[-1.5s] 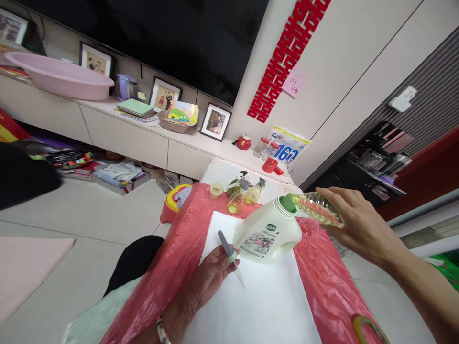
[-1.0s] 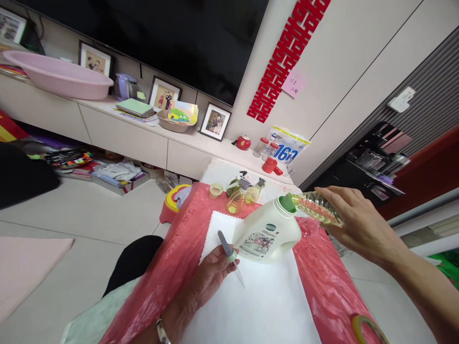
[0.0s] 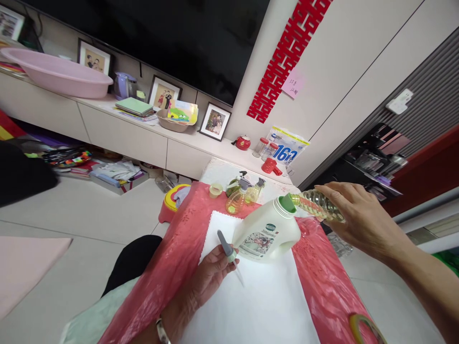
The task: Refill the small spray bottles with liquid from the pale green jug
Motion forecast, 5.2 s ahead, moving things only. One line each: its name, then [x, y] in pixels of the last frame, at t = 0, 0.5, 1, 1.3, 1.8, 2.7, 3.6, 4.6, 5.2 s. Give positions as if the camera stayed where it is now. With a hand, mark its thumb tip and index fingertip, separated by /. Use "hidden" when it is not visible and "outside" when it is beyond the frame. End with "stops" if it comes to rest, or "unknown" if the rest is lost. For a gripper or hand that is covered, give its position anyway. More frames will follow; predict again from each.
yellow ribbed spray bottle: [319, 205] [320, 203] [319, 199] [319, 197] [318, 195] [286, 289] [250, 303] [248, 309] [243, 312]
gray spray head with pale green collar: [226, 246] [226, 245] [225, 245] [225, 245] [225, 245] [214, 241] [231, 255] stops
left hand: [229, 257]/[231, 248] [229, 256]/[230, 249] [229, 256]/[230, 248] [229, 256]/[230, 247] [228, 257]/[230, 247] [216, 243]/[216, 240] [235, 271]/[237, 257] [235, 273]/[239, 261] [233, 272]/[237, 261]
right hand: [331, 210]/[316, 190] [335, 208]/[316, 188] [335, 200]/[315, 187] [337, 198]/[315, 185] [337, 197]/[313, 184] [280, 299]/[287, 268] [245, 315]/[259, 277] [243, 317]/[259, 282] [242, 321]/[254, 286]

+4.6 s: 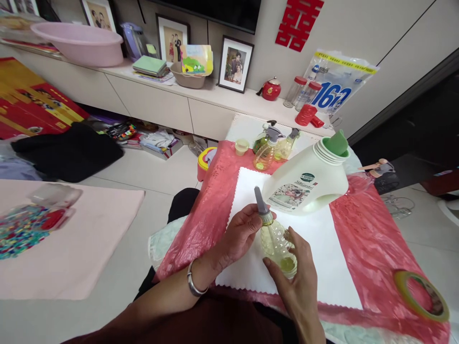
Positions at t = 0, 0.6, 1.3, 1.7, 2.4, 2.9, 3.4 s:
yellow ribbed spray bottle: [277, 248] [273, 250] [266, 262] [267, 265] [266, 260] stops
right hand: [272, 253]/[289, 229] [271, 256]/[284, 232] [286, 260]/[271, 239] [288, 261]/[274, 239] [286, 257]/[269, 238] stops

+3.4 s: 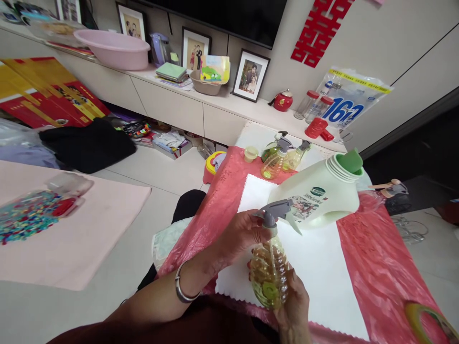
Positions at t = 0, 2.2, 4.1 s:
yellow ribbed spray bottle: [268, 273] [297, 175] [288, 170]
gray spray head with pale green collar: [276, 212] [320, 156] [314, 158]
gray spray head with pink trigger: [394, 189] hidden [406, 191]
left hand: [275, 234]/[273, 226] [256, 227]/[268, 220] [260, 223]/[266, 221]
right hand: [289, 271]/[273, 250] [322, 160]/[327, 157] [372, 196]/[369, 198]

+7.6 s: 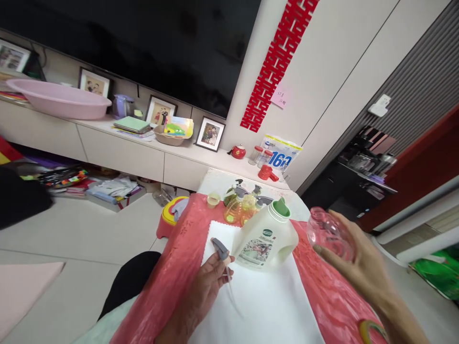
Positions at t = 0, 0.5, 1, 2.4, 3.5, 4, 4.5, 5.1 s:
clear pink spray bottle: [331, 236] [311, 215] [311, 211] [313, 203] [315, 191] [315, 190] [316, 189] [315, 196]
right hand: [320, 242]/[330, 215] [310, 220]/[310, 197] [312, 214]/[305, 195] [319, 210]/[303, 192] [322, 198]/[302, 187] [318, 192]/[301, 184] [318, 190]/[301, 184] [322, 199]/[308, 186]

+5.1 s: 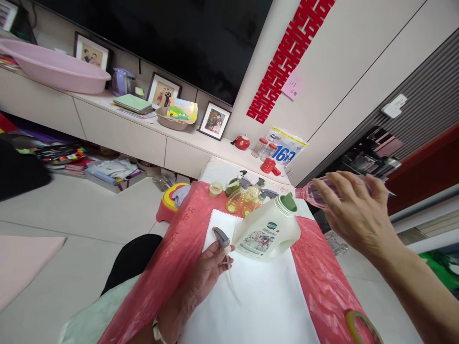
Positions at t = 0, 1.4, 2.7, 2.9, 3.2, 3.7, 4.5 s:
clear pink spray bottle: [326, 193] [253, 315] [244, 325] [243, 325] [244, 324] [239, 321] [236, 330]
gray spray head with pink trigger: [222, 238] [234, 260] [237, 267] [239, 267] [239, 266] [233, 263] [240, 265]
left hand: [227, 247]/[229, 242] [241, 279]/[240, 263] [243, 289]/[245, 272] [243, 290]/[245, 276] [244, 286]/[245, 276] [241, 281]/[240, 269] [244, 282]/[240, 276]
right hand: [334, 197]/[321, 183] [244, 324]/[258, 283] [240, 331]/[254, 289] [240, 331]/[254, 289] [239, 326]/[253, 287] [233, 323]/[250, 287] [232, 326]/[246, 288]

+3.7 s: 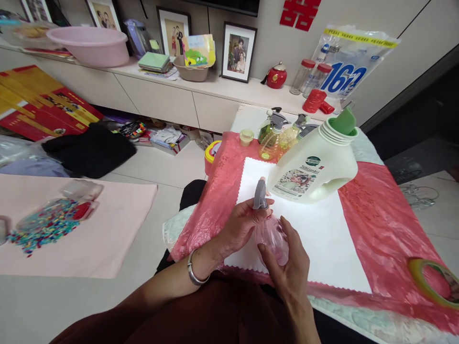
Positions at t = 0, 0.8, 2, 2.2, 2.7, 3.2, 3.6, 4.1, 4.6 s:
clear pink spray bottle: [270, 241] [269, 246] [266, 247] [267, 248] [266, 235] [252, 193] [259, 156] [267, 155] [265, 158]
gray spray head with pink trigger: [260, 195] [268, 196] [267, 197] [266, 198] [272, 192] [258, 166] [269, 133] [277, 134] [279, 133]
left hand: [271, 211]/[271, 203] [273, 212]/[271, 208] [272, 214]/[265, 211] [272, 214]/[267, 213] [277, 236]/[280, 205] [261, 199]/[257, 179] [268, 160]/[268, 142] [273, 161]/[271, 142] [257, 169]/[253, 155]
right hand: [265, 241]/[282, 219] [265, 243]/[279, 220] [265, 243]/[275, 220] [265, 243]/[275, 220] [268, 239]/[278, 209] [274, 218]/[279, 201] [283, 218]/[282, 216] stops

